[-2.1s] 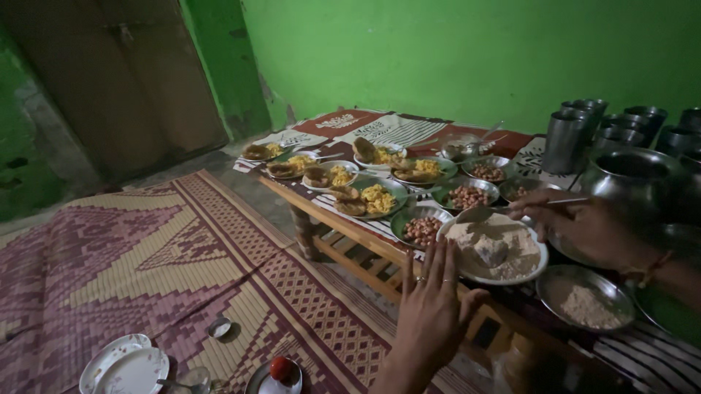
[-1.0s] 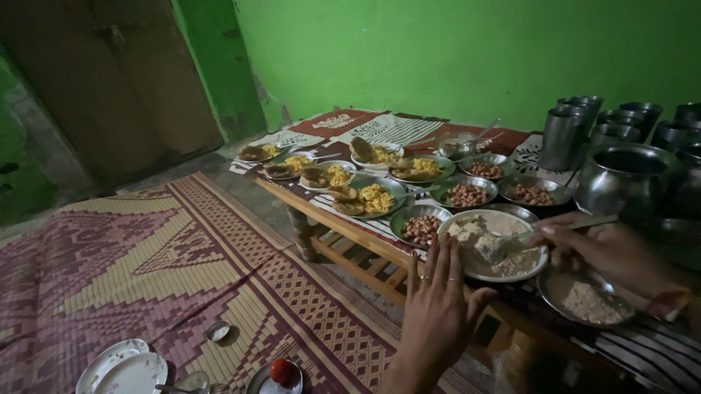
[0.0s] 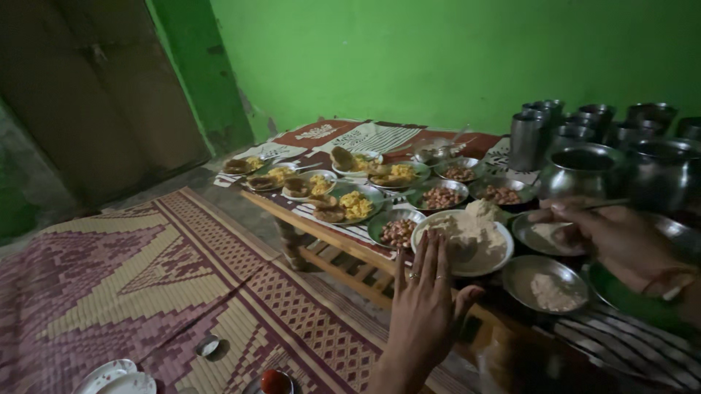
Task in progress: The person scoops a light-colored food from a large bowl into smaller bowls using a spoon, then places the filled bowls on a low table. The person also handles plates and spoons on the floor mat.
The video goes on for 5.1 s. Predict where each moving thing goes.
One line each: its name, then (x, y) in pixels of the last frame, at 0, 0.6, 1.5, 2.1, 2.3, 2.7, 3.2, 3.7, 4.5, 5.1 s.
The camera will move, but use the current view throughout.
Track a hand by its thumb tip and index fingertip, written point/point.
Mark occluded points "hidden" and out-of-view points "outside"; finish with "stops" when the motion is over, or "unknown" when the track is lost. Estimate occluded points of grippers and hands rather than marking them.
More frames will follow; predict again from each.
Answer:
steel serving spoon: (539, 212) (610, 218) (545, 228) (542, 246) (535, 249) (530, 250) (529, 251) (560, 230) outside outside
left hand: (478, 287)/(437, 238) (481, 287)/(440, 240) (467, 288)/(425, 241) (462, 287)/(423, 242) (462, 286)/(427, 242) (465, 291)/(454, 250) (471, 280)/(456, 241) (482, 277)/(457, 225) (613, 328)/(583, 253) (613, 332)/(580, 255)
right hand: (563, 203)/(544, 208) (618, 220)/(609, 208) (560, 245)/(549, 229) (545, 251)/(540, 249) (537, 252)/(530, 250) (531, 252)/(525, 256) (534, 244)/(524, 245) (566, 231)/(546, 235) outside outside

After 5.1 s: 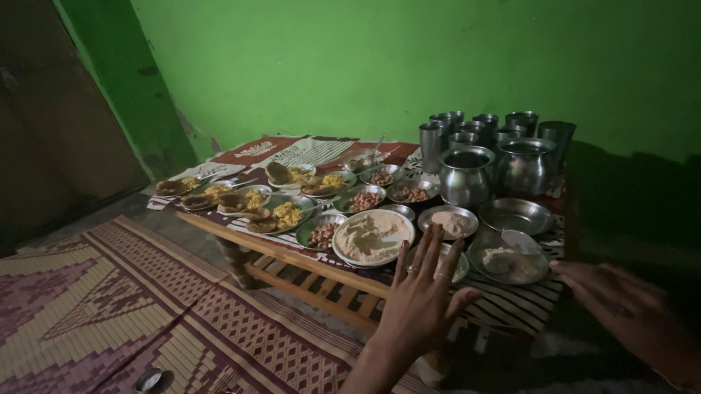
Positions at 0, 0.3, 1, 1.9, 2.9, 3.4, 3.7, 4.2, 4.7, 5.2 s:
steel serving spoon: (562, 265) (563, 249) (410, 210) (384, 257) (407, 249) (432, 256) (428, 251) (434, 254) (401, 247) (425, 253)
left hand: (477, 291)/(457, 236) (456, 288)/(433, 236) (374, 276)/(342, 239) (369, 274)/(335, 239) (375, 277)/(353, 239) (378, 274)/(364, 247) (379, 272)/(365, 253) (376, 273)/(361, 248) (369, 270)/(368, 245) (366, 272)/(361, 258)
right hand: (578, 299)/(563, 273) (571, 262)/(558, 249) (415, 206)/(404, 198) (396, 269)/(368, 257) (442, 261)/(407, 251) (462, 285)/(428, 261) (463, 275)/(428, 254) (463, 275)/(433, 259) (426, 260)/(398, 250) (453, 274)/(424, 259)

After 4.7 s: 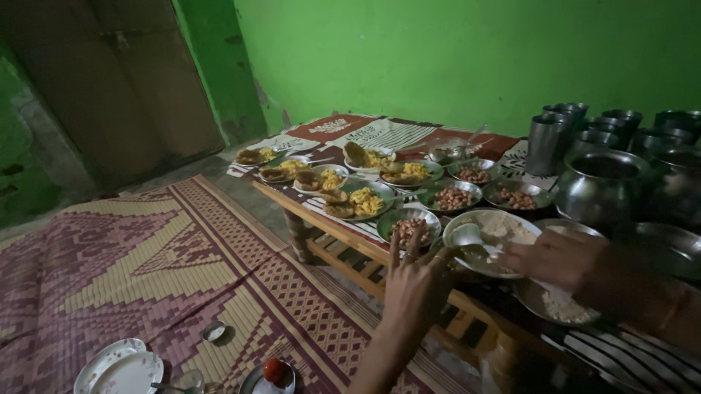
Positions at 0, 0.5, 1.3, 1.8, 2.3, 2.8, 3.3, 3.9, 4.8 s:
steel serving spoon: (502, 254) (529, 265) (523, 286) (545, 246) (545, 264) (561, 240) (552, 244) (537, 250) (579, 241)
large white bowl of light-colored food: (494, 242) (486, 247) (484, 249) (480, 250) (478, 252) (480, 248) stops
left hand: (461, 275)/(462, 246) (458, 277)/(452, 260) (451, 275)/(444, 260) (447, 276)/(439, 257) (441, 278)/(437, 254) (474, 269)/(446, 232) (471, 285)/(431, 235) (473, 283)/(437, 234) (514, 290)/(474, 232)
right hand: (533, 274)/(498, 257) (563, 295)/(528, 271) (572, 309)/(536, 294) (582, 252)/(562, 250) (577, 264)/(556, 270) (567, 241)/(556, 227) (557, 249)/(549, 239) (541, 252)/(538, 251) (622, 236)/(609, 236)

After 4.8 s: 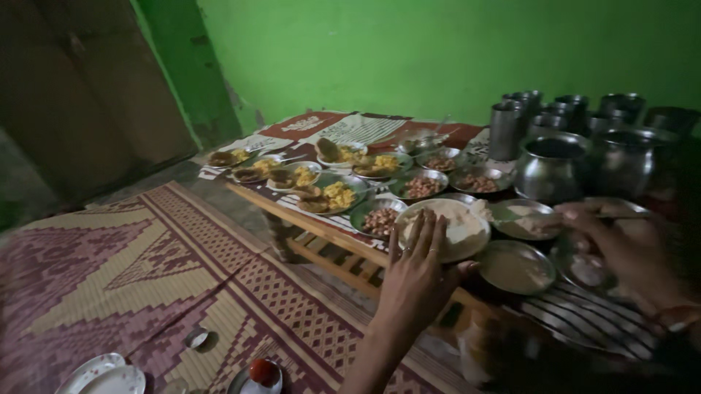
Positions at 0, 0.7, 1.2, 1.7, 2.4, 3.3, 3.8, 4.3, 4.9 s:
steel serving spoon: (535, 220) (696, 268) (670, 268) (521, 223) (489, 243) (487, 234) (501, 239) (507, 222) (504, 237)
left hand: (475, 269)/(438, 217) (587, 311)/(543, 234) (554, 304)/(517, 239) (448, 273)/(411, 226) (426, 270)/(403, 229) (412, 256)/(411, 231) (409, 256)/(409, 239) (418, 259)/(413, 247) (412, 257)/(416, 235)
right hand: (571, 212)/(561, 213) outside (692, 284)/(682, 267) (527, 227)/(527, 219) (507, 259)/(496, 247) (497, 242)/(490, 235) (527, 237)/(519, 239) (517, 241)/(500, 217) (507, 242)/(502, 241)

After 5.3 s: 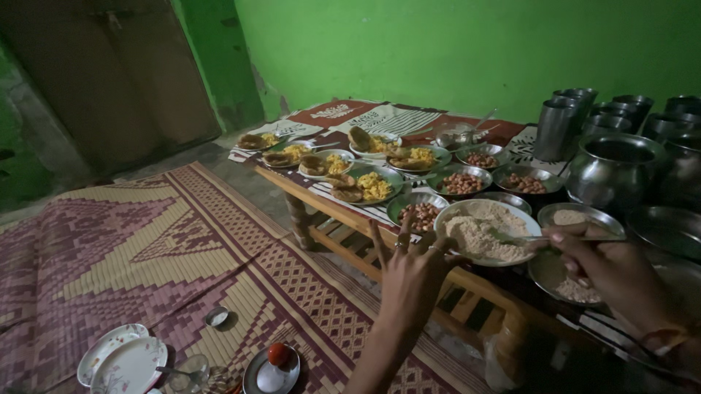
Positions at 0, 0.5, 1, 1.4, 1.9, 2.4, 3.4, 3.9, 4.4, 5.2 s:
steel serving spoon: (548, 240) (583, 230) outside outside outside (623, 232) (530, 215) (542, 218) (511, 208) (545, 199)
left hand: (465, 263)/(458, 248) (483, 264)/(477, 226) (614, 315)/(575, 230) (628, 323)/(589, 242) (606, 315)/(568, 245) (519, 289)/(484, 229) (462, 263)/(436, 228) (461, 262)/(441, 237) (458, 263)/(442, 240) (468, 272)/(439, 240)
right hand: (561, 238)/(546, 240) (621, 233)/(596, 234) outside outside outside (632, 243)/(622, 232) (539, 230)/(526, 217) (548, 242)/(542, 219) (517, 211)/(509, 202) (563, 205)/(552, 197)

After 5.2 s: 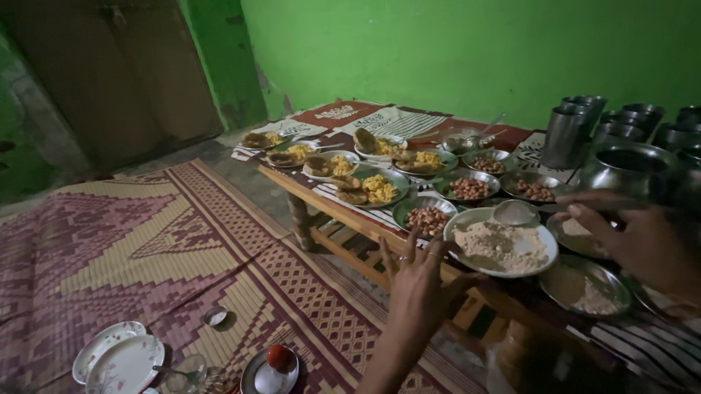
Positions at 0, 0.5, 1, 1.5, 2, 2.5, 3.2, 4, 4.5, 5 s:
steel serving spoon: (559, 208) (549, 237) (554, 227) (651, 248) (657, 273) (643, 258) (570, 241) (627, 239) (700, 260) outside
large white bowl of light-colored food: (501, 241) (495, 243) (490, 240) (494, 236) (494, 236) (494, 236) (488, 236) (532, 229) (631, 237) (672, 242)
left hand: (481, 282)/(450, 248) (478, 281)/(450, 252) (475, 278)/(446, 244) (515, 282)/(491, 239) (546, 292)/(514, 237) (493, 279)/(472, 230) (467, 275)/(444, 245) (506, 258)/(486, 231) (607, 266)/(577, 240) (650, 275)/(612, 236)
right hand: (578, 215)/(565, 206) (560, 238)/(545, 231) (588, 227)/(572, 228) (661, 243)/(647, 244) (675, 290)/(658, 276) (668, 269)/(651, 256) (576, 251)/(583, 244) (641, 247)/(629, 240) outside/(689, 260) outside

